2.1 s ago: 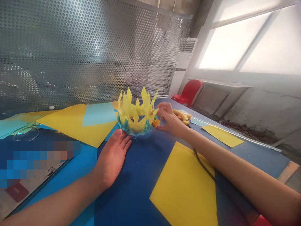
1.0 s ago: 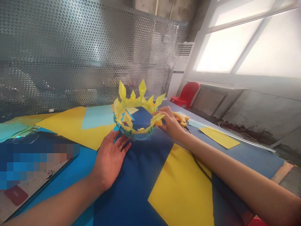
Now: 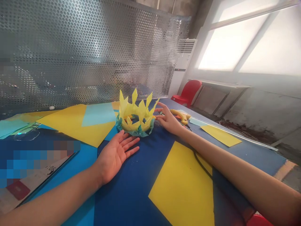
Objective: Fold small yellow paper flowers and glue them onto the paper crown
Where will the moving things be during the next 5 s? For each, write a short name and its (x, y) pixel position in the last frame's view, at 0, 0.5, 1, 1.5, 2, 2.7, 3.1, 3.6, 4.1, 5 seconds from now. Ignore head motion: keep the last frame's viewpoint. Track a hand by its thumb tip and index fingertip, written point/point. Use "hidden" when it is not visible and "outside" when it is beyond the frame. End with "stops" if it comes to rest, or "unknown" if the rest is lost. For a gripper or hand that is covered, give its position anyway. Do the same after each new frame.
yellow paper sheet: (185, 184) (185, 184) (185, 184) (185, 184) (185, 184) (185, 184) (185, 184) (185, 184) (181, 181) (175, 181)
left hand: (125, 130)/(130, 130) (133, 139)/(134, 141) (163, 198)/(163, 164) (152, 178)/(160, 161) (150, 182)/(157, 156) (146, 184)/(153, 148) (139, 176)/(159, 167) (173, 201)/(159, 156) (158, 179)/(161, 164) (169, 210)/(170, 212)
right hand: (156, 116)/(154, 105) (169, 110)/(168, 100) (166, 113)/(163, 104) (165, 113)/(161, 105) (164, 115)/(161, 106) (159, 115)/(158, 107) (158, 114)/(157, 108) (160, 118)/(156, 110) (161, 116)/(158, 109) (163, 115)/(159, 109)

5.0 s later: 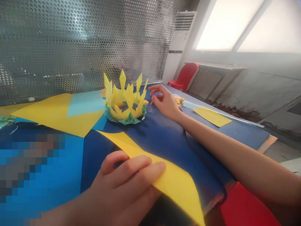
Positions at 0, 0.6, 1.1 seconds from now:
yellow paper sheet: (155, 166) (134, 164) (121, 156)
left hand: (151, 193)/(154, 194) (163, 192)/(158, 198) (154, 171)/(149, 173)
right hand: (154, 99)/(150, 91) (156, 94)/(155, 93) (172, 184)/(154, 160)

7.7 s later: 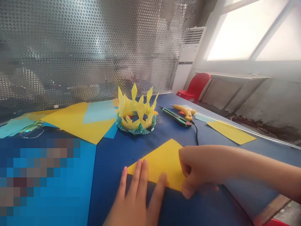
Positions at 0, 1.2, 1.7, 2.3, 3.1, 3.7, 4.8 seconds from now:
yellow paper sheet: (160, 164) (163, 164) (157, 162) (151, 151) (153, 152) (150, 147) (149, 145)
left hand: (157, 199)/(162, 174) outside/(109, 169) (157, 143)/(153, 135) (149, 138)/(144, 136) (144, 138)/(145, 139) (138, 131)/(136, 140) (137, 131)/(138, 136)
right hand: (184, 198)/(206, 194) (175, 181)/(172, 188) (158, 142)/(152, 133) (162, 141)/(154, 141) (152, 138)/(150, 141) (158, 131)/(156, 132) (160, 128)/(160, 127)

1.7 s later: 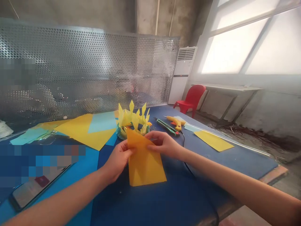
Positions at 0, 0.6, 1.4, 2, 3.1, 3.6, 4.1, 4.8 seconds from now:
yellow paper sheet: (144, 161) (141, 154) (142, 155) (139, 150) (139, 149) (141, 153) (142, 157) (147, 166)
left hand: (144, 147)/(142, 142) (140, 144)/(137, 143) (135, 144)/(137, 145) (131, 139)/(130, 145) (130, 138)/(132, 142) (132, 140)/(131, 148) (135, 143)/(135, 153) (142, 149)/(141, 159)
right hand: (146, 147)/(143, 141) (148, 146)/(143, 146) (142, 144)/(141, 146) (145, 139)/(145, 139) (146, 136)/(147, 136) (145, 141)/(146, 141) (145, 145)/(144, 150) (145, 149)/(147, 157)

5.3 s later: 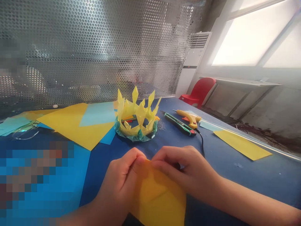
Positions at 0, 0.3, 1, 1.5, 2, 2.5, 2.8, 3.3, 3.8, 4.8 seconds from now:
yellow paper sheet: (159, 193) (156, 190) (162, 191) (154, 187) (146, 168) (164, 155) (157, 152) (169, 184) (161, 186) (169, 191)
left hand: (146, 153)/(146, 174) (142, 149)/(142, 169) (144, 154)/(142, 172) (139, 154)/(140, 165) (142, 151)/(141, 158) (128, 137)/(129, 148) (143, 143)/(136, 141) (142, 147)/(142, 152) (145, 152)/(150, 152) (149, 157)/(146, 165)
right hand: (152, 161)/(154, 171) (154, 155)/(155, 165) (159, 165)/(163, 176) (163, 163)/(164, 169) (156, 151)/(159, 154) (174, 130)/(182, 139) (167, 152)/(174, 158) (180, 138)/(160, 158) (158, 155)/(156, 154) (149, 164)/(151, 163)

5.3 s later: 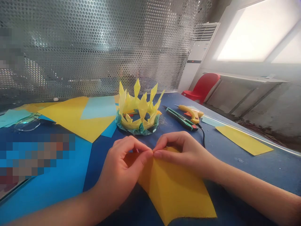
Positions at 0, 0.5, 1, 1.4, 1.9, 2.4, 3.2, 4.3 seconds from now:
yellow paper sheet: (173, 185) (168, 181) (171, 183) (171, 184) (170, 185) (172, 186) (169, 180) (160, 161)
left hand: (150, 149)/(148, 159) (155, 147)/(150, 149) (149, 161)/(156, 163) (147, 162)/(153, 159) (144, 166)/(153, 159) (143, 179)/(154, 164) (161, 213)/(156, 166) (152, 211)/(156, 165)
right hand: (151, 160)/(155, 157) (152, 154)/(155, 152) (155, 151)/(156, 147) (159, 153)/(164, 153) (160, 154)/(165, 156) (161, 155)/(167, 156) (167, 158)/(166, 147) (170, 159)/(160, 136)

